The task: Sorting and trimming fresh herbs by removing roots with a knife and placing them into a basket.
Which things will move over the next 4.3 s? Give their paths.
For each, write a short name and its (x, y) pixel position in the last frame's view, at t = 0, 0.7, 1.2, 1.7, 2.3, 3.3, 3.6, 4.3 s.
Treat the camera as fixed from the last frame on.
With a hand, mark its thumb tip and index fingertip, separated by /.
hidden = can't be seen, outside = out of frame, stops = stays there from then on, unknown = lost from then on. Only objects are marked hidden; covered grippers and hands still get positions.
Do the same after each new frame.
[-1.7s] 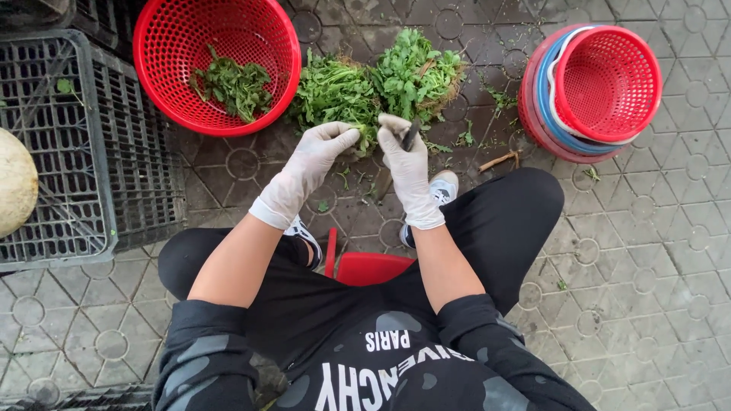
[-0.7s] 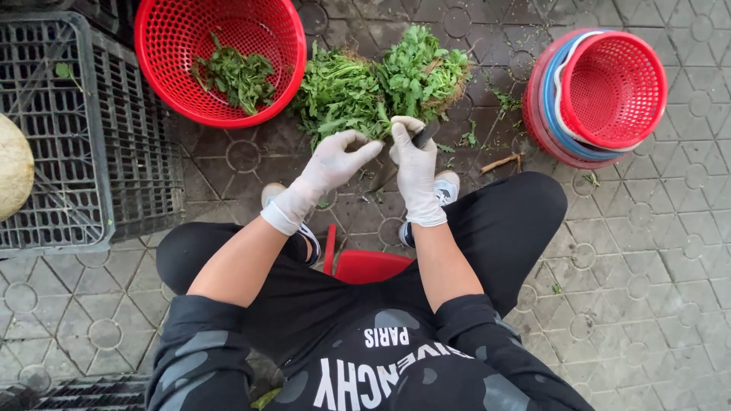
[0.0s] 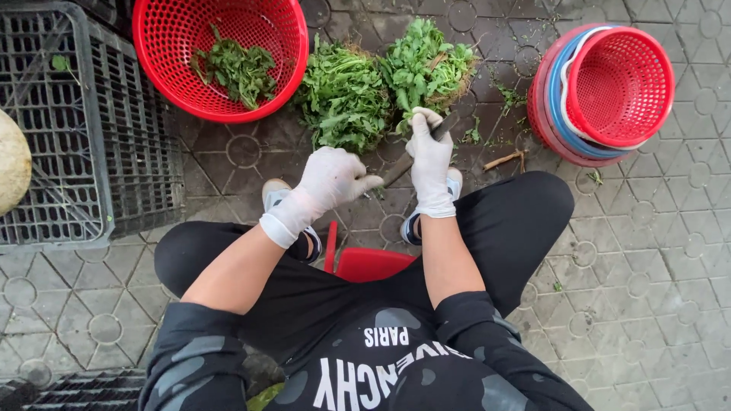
knife: (411, 156) (407, 158) (393, 167) (400, 139) (404, 136) (405, 119) (405, 147) (383, 183)
small herb sprig: (407, 121) (414, 120) (400, 131) (394, 138) hidden hidden hidden hidden
leafy herb sprig: hidden hidden hidden hidden hidden (361, 125) (362, 135) (360, 141)
left hand: (376, 175)/(359, 178) (376, 166)/(363, 175) (383, 148)/(382, 141) (347, 213)/(348, 218) (348, 200)/(348, 205) (337, 144)/(322, 142) (370, 140)/(369, 115) (369, 142)/(366, 144)
right hand: (412, 116)/(411, 114) (424, 114)/(419, 115) (410, 116)/(401, 128) (393, 117)/(392, 114) (392, 134)/(397, 131) (384, 122)/(386, 117) (376, 137)/(378, 129) (374, 133)/(368, 118)

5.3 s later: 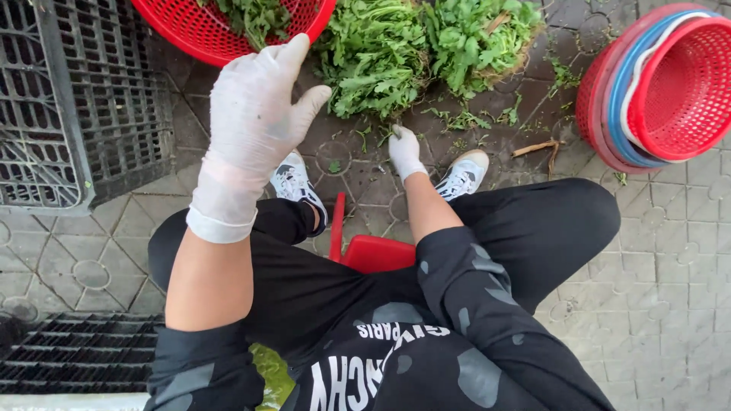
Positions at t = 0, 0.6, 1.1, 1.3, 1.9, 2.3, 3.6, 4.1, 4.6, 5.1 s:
knife: hidden (438, 142) (419, 177) (417, 175) (418, 174) (410, 153) (432, 100) (412, 74) (432, 80) (494, 102)
thin herb sprig: (386, 128) (394, 117) (398, 117) (402, 114) (401, 115) (401, 124) hidden hidden hidden hidden
large herb bunch with roots: hidden hidden hidden hidden hidden hidden hidden (374, 87) (380, 90) (395, 84)
left hand: (327, 90)/(305, 40) (403, 133)/(389, 124) (402, 105)/(398, 97) (409, 111)/(406, 103) (408, 115)/(404, 111) (406, 120)/(404, 115) (207, 11)/outside (287, 48)/(260, 17) (356, 79)/(341, 59) (389, 103)/(377, 77)
right hand: (393, 135)/(393, 125) (412, 122)/(402, 112) (457, 127)/(424, 96) (425, 128)/(424, 91) (417, 125)/(421, 94) (462, 104)/(446, 88) (434, 96)/(436, 88) (409, 82)/(409, 75) (406, 84)/(412, 80) (467, 80)/(469, 75)

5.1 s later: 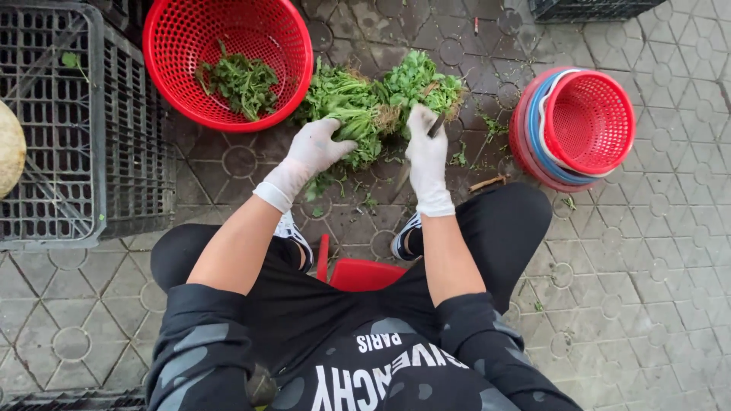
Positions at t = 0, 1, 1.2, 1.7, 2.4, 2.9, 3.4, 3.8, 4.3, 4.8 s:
knife: (434, 129) (403, 162) (389, 143) (398, 167) (387, 171) (386, 169) (374, 185) (383, 185) (398, 146) (357, 132)
large herb bunch with roots: (360, 130) (360, 150) (349, 147) (333, 137) (346, 163) (343, 160) (343, 167) (336, 163) (336, 163) (337, 153)
left hand: (356, 144)/(345, 127) (356, 136)/(354, 128) (352, 135)/(352, 126) (325, 119)/(326, 116) (368, 146)/(366, 127) (353, 136)/(358, 137) (362, 153)/(364, 156) (255, 81)/(212, 43) (317, 89)/(300, 81) (329, 102)/(315, 92)
right hand: (410, 114)/(412, 113) (407, 127)/(391, 116) (362, 140)/(372, 113) (392, 130)/(390, 131) (371, 136)/(372, 137) (395, 130)/(377, 115) (395, 126)/(381, 124) (381, 154)/(388, 157) (350, 146)/(346, 143) (349, 138)/(349, 127)

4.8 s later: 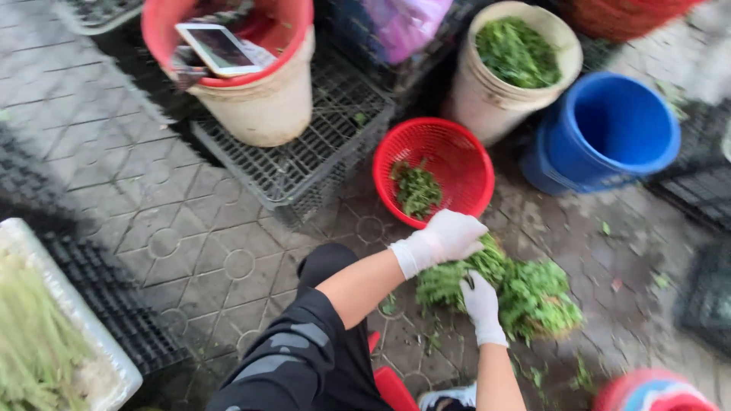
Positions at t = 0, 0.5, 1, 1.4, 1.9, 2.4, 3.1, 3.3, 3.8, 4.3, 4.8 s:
knife: (469, 282) (473, 309) (477, 347) (475, 338) (466, 351) (475, 341) (482, 353) (478, 352) (464, 355) (444, 348) (463, 308)
large herb bunch with roots: (445, 283) (476, 291) (468, 303) (470, 301) (467, 305) (460, 296) (456, 296) (456, 297) (414, 321) (420, 190) (420, 190)
left hand: (482, 250)/(477, 237) (489, 287)/(488, 276) (486, 300)/(490, 288) (480, 297)/(490, 285) (481, 295)/(477, 294) (476, 317)/(496, 269) (474, 317)/(474, 312) (474, 319)/(473, 315) (458, 353)/(451, 342) (451, 209)/(463, 158) (444, 189)/(447, 162)
right hand: (461, 281)/(465, 273) (551, 303)/(546, 288) (498, 304)/(497, 297) (501, 302)/(493, 308) (490, 299)/(488, 301) (519, 313)/(499, 297) (508, 320)/(504, 303) (502, 314)/(501, 303) (517, 331)/(506, 320) (477, 327)/(473, 326) (457, 308)/(458, 308)

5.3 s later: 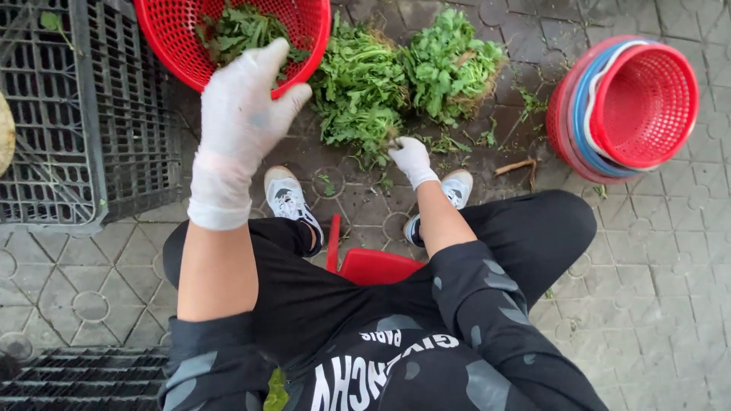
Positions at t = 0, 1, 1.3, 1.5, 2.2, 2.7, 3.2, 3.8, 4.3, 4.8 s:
knife: (395, 146) (413, 129) (423, 161) (424, 166) (403, 172) (391, 171) (406, 167) (430, 157) (391, 166) (409, 168)
broad-leaved herb bunch with roots: (368, 135) (368, 130) (374, 123) (373, 124) (374, 125) (377, 133) (382, 117) (371, 120) (248, 40) (248, 40)
left hand: (306, 90)/(282, 45) (345, 122)/(336, 97) (375, 148)/(372, 112) (379, 133)/(371, 123) (381, 134)/(372, 138) (390, 138)/(384, 141) (381, 142)/(380, 135) (372, 130)/(365, 124) (287, 83)/(255, 69) (336, 115)/(320, 98)
right hand: (392, 146)/(391, 146) (388, 132)/(390, 122) (398, 137)/(397, 123) (423, 123)/(410, 111) (405, 128)/(406, 120) (426, 121)/(415, 114) (415, 138)/(403, 112) (480, 114)/(457, 115) (394, 159)/(393, 155) (393, 152)/(390, 150)

